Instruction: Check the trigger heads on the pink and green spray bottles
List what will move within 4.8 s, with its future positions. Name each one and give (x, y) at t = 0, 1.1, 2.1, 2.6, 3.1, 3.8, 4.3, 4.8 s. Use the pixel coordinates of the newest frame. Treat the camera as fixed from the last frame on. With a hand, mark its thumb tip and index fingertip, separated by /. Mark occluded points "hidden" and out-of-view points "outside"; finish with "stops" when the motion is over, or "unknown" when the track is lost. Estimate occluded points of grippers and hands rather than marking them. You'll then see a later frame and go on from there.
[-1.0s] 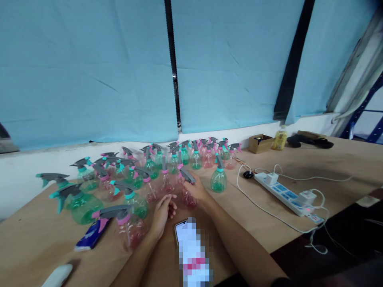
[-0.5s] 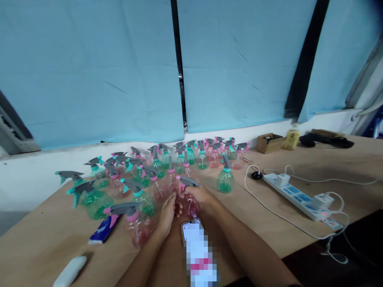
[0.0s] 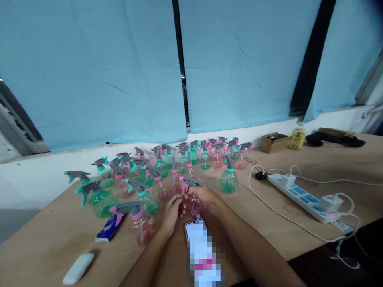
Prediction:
pink spray bottle with grey trigger head: (194, 199) (194, 199) (206, 176) (208, 170) (207, 171) (207, 167) stops
green spray bottle with grey trigger head: (229, 178) (229, 178) (229, 178) (229, 178) (229, 178) (229, 178) (219, 177) (201, 191)
right hand: (189, 192)/(185, 191) (189, 193)/(183, 192) (201, 178)/(207, 168) (206, 180)/(210, 167) (206, 183)/(204, 173) (211, 172)/(211, 161) (218, 168)/(225, 155) (197, 180)/(193, 173)

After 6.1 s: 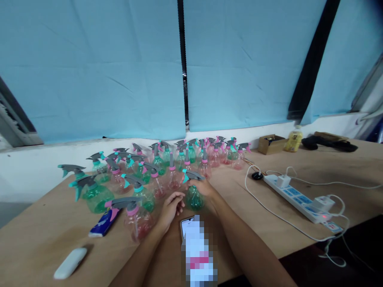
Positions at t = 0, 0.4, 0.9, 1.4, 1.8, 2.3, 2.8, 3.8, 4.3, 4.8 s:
green spray bottle with grey trigger head: (194, 193) (195, 193) (195, 193) (195, 192) (194, 193) (195, 190) (214, 178) (221, 173) stops
right hand: (190, 183)/(183, 180) (190, 184)/(184, 181) (190, 183)/(184, 180) (190, 183)/(183, 180) (189, 183)/(182, 178) (189, 180)/(184, 178) (211, 169)/(213, 164) (207, 175)/(206, 169) (191, 188)/(189, 190) (191, 189)/(189, 191)

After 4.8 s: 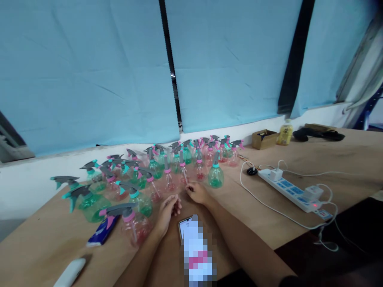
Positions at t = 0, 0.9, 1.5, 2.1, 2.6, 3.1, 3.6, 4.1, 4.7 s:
pink spray bottle with grey trigger head: (134, 226) (134, 226) (134, 226) (130, 226) (139, 223) (183, 190) (193, 186) (197, 187) (197, 192)
left hand: (178, 197)/(180, 203) (182, 200)/(181, 202) (178, 201)/(176, 205) (155, 212)/(157, 199) (128, 215)/(138, 201) (178, 185)/(188, 178) (188, 178)/(192, 169) (175, 200)/(176, 198) (172, 198)/(173, 198)
right hand: (188, 190)/(186, 192) (188, 190)/(186, 193) (188, 190)/(186, 193) (188, 190)/(186, 192) (188, 190)/(186, 192) (186, 189)/(186, 174) (188, 182)/(185, 178) (190, 180)/(190, 181) (192, 185)/(189, 184)

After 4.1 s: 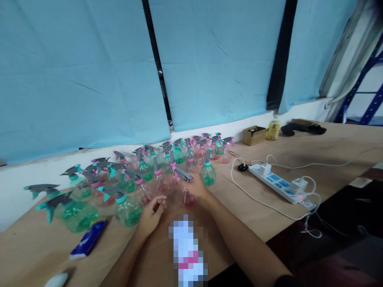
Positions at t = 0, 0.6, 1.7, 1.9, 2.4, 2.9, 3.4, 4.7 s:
pink spray bottle with grey trigger head: (188, 188) (188, 193) (187, 194) (187, 194) (186, 194) (181, 190) (158, 205) (107, 246)
left hand: (165, 204)/(166, 201) (162, 201)/(163, 201) (159, 202)/(158, 211) (160, 202)/(160, 210) (161, 204)/(163, 206) (160, 206)/(162, 204) (181, 230)/(182, 233) unknown
right hand: (179, 181)/(180, 183) (182, 186)/(179, 186) (181, 187)/(175, 187) (181, 186)/(177, 187) (179, 186)/(177, 188) (178, 185)/(177, 184) (166, 196)/(160, 197) (133, 194)/(132, 191)

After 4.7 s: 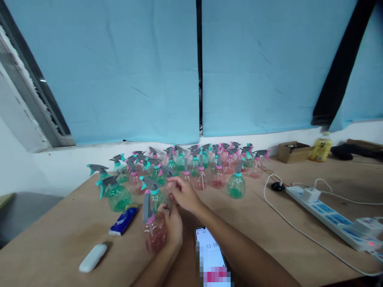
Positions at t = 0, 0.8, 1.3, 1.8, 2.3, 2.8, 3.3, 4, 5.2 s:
green spray bottle with grey trigger head: (157, 199) (154, 199) (175, 181) (210, 191) (211, 197) (212, 198) (212, 199) (213, 201) (187, 197)
right hand: (169, 185)/(167, 182) (151, 198)/(154, 191) (182, 168)/(180, 170) (203, 175)/(202, 170) (200, 186)/(193, 183) (202, 188)/(193, 184) (201, 189)/(193, 186) (203, 191)/(194, 187) (187, 197)/(184, 189)

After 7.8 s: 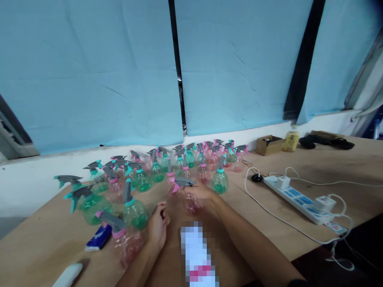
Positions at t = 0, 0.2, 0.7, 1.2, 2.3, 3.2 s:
pink spray bottle with grey trigger head: (190, 198) (190, 200) (191, 201) (190, 201) (190, 200) (162, 188)
right hand: (184, 191)/(180, 187) (184, 194)/(176, 191) (185, 194)/(178, 192) (186, 195)/(179, 194) (181, 192)/(178, 194) (154, 183)/(157, 177)

